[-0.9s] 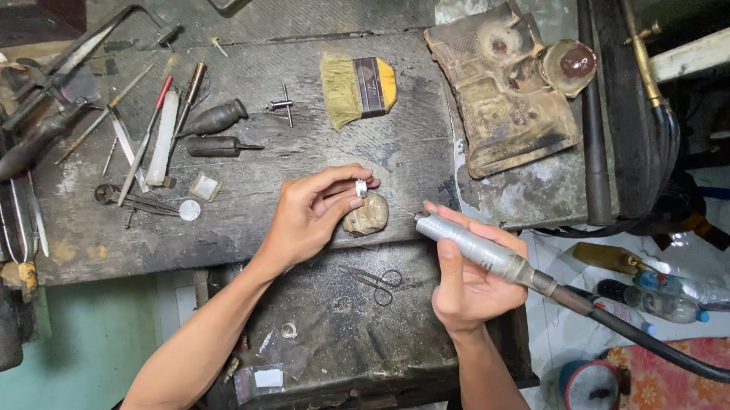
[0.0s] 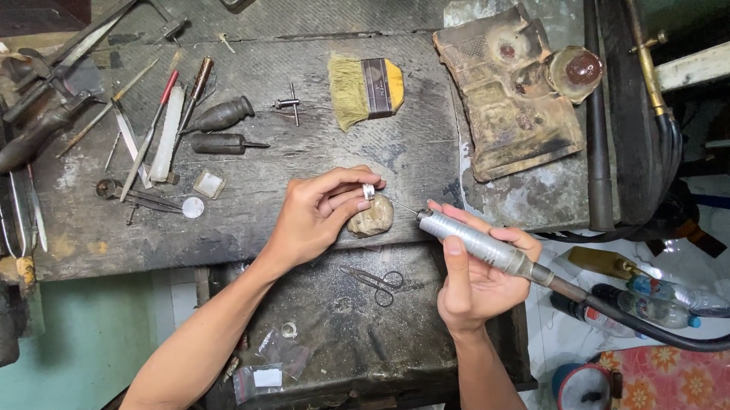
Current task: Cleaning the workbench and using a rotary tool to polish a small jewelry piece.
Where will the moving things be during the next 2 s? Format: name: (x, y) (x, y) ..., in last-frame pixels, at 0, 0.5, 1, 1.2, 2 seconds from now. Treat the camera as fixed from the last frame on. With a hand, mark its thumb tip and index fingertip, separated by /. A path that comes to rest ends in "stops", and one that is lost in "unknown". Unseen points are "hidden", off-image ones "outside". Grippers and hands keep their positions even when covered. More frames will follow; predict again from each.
left hand: (367, 204)/(377, 179) (366, 204)/(376, 179) (366, 206)/(376, 182) (366, 204)/(377, 178) (373, 201)/(374, 200)
right hand: (450, 233)/(492, 234) (450, 234)/(494, 233) (451, 234)/(495, 233) (452, 234)/(499, 232) (434, 231)/(472, 233)

